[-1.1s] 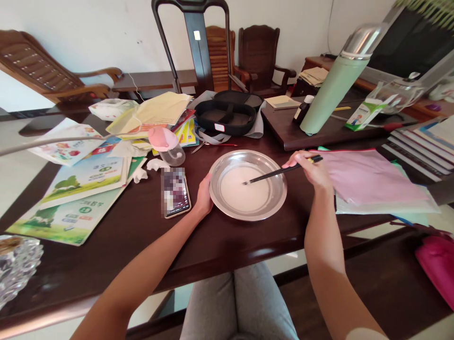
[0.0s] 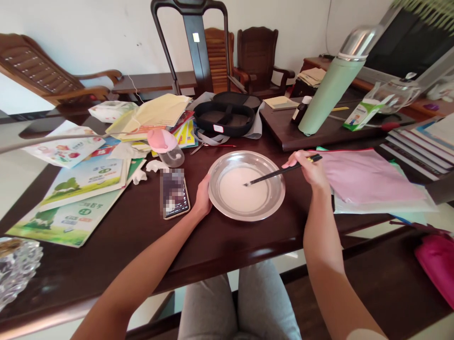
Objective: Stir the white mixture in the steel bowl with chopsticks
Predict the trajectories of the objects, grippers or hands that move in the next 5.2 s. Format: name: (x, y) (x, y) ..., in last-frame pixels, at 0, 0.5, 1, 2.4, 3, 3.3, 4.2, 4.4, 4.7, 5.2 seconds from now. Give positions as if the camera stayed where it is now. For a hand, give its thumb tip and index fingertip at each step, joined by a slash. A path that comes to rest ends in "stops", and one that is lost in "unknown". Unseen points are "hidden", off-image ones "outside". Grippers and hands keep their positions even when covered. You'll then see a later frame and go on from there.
black chopsticks: (283, 170) (287, 172) (286, 171) (286, 172) (285, 178) (276, 169) (277, 178) (277, 171) (279, 177) (286, 174)
right hand: (294, 153)/(290, 167) (297, 153)/(293, 167) (296, 153)/(293, 167) (294, 154)/(293, 167) (292, 156)/(291, 171) (285, 156)/(283, 166) (285, 160)/(283, 173) (286, 157)/(284, 168) (287, 157)/(286, 171) (295, 152)/(293, 169)

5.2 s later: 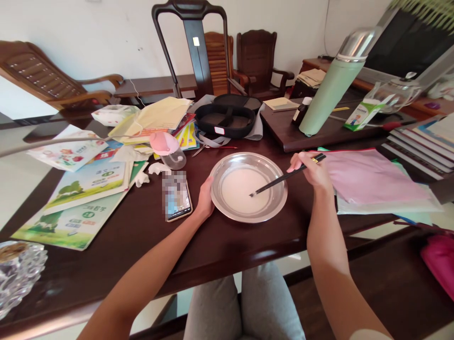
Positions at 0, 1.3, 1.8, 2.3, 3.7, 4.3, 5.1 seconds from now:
black chopsticks: (288, 175) (279, 170) (286, 169) (290, 171) (277, 169) (287, 170) (277, 177)
right hand: (297, 153)/(295, 170) (289, 155)/(287, 167) (295, 153)/(293, 166) (299, 151)/(296, 166) (286, 155)/(285, 167) (297, 150)/(293, 166) (285, 159)/(284, 172)

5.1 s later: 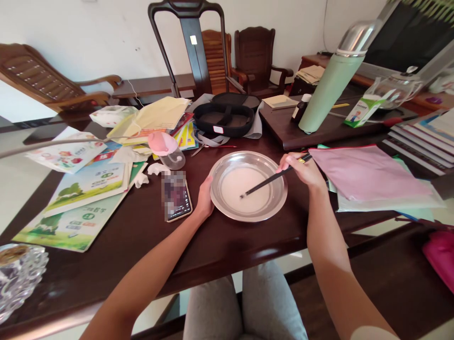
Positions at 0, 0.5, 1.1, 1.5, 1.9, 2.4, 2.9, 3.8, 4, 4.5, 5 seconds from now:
black chopsticks: (277, 176) (281, 176) (272, 172) (281, 177) (292, 171) (292, 169) (291, 169) (277, 169) (289, 174) stops
right hand: (284, 157)/(283, 171) (289, 155)/(288, 169) (282, 158)/(281, 169) (289, 156)/(288, 170) (302, 148)/(298, 166) (303, 146)/(298, 164) (300, 146)/(297, 165) (286, 154)/(284, 166) (297, 152)/(295, 168) stops

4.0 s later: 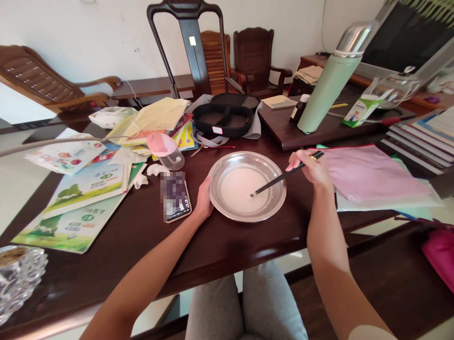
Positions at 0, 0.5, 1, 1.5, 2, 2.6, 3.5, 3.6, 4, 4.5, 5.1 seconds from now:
black chopsticks: (287, 174) (289, 174) (287, 175) (286, 175) (281, 177) (272, 175) (278, 176) (271, 174) (273, 177) (272, 174) (286, 168)
right hand: (295, 152)/(294, 168) (297, 151)/(295, 168) (295, 151)/(293, 168) (294, 151)/(293, 169) (288, 155)/(287, 170) (280, 158)/(280, 170) (285, 158)/(284, 171) (280, 159)/(279, 170) (282, 160)/(281, 172) (281, 159)/(280, 170) (294, 149)/(292, 165)

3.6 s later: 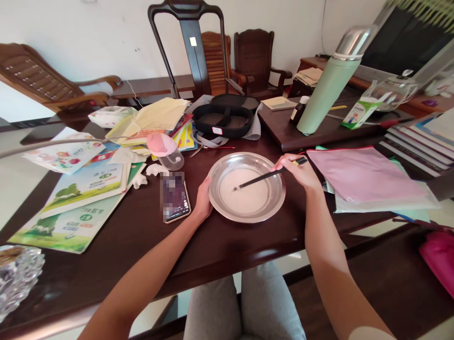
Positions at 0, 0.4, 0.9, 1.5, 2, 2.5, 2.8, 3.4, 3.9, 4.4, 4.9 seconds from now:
black chopsticks: (270, 175) (272, 178) (271, 175) (286, 170) (289, 173) (286, 178) (277, 170) (286, 176) (277, 177) (272, 176) (273, 172)
right hand: (280, 160)/(279, 171) (281, 162)/(280, 173) (281, 161)/(279, 171) (294, 151)/(292, 166) (296, 151)/(294, 167) (292, 155)/(291, 171) (287, 155)/(285, 167) (292, 154)/(291, 170) (285, 159)/(284, 171) (281, 161)/(280, 172) (282, 158)/(282, 168)

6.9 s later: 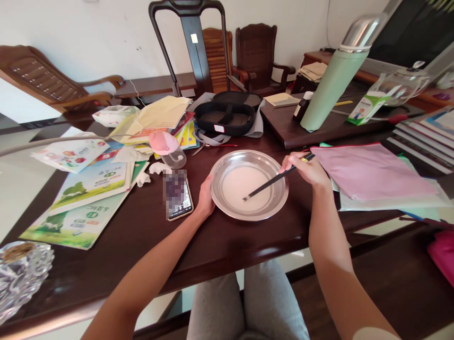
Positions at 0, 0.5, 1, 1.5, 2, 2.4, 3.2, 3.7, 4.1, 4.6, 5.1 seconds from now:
black chopsticks: (279, 177) (275, 174) (277, 169) (280, 166) (290, 168) (288, 167) (277, 168) (278, 169) (274, 171) (276, 169) (282, 167)
right hand: (288, 157)/(287, 170) (285, 158)/(283, 169) (286, 154)/(284, 166) (290, 151)/(288, 163) (298, 148)/(295, 163) (296, 148)/(294, 162) (286, 153)/(285, 164) (287, 153)/(286, 164) (284, 157)/(282, 167) (286, 154)/(285, 165) (291, 150)/(289, 163)

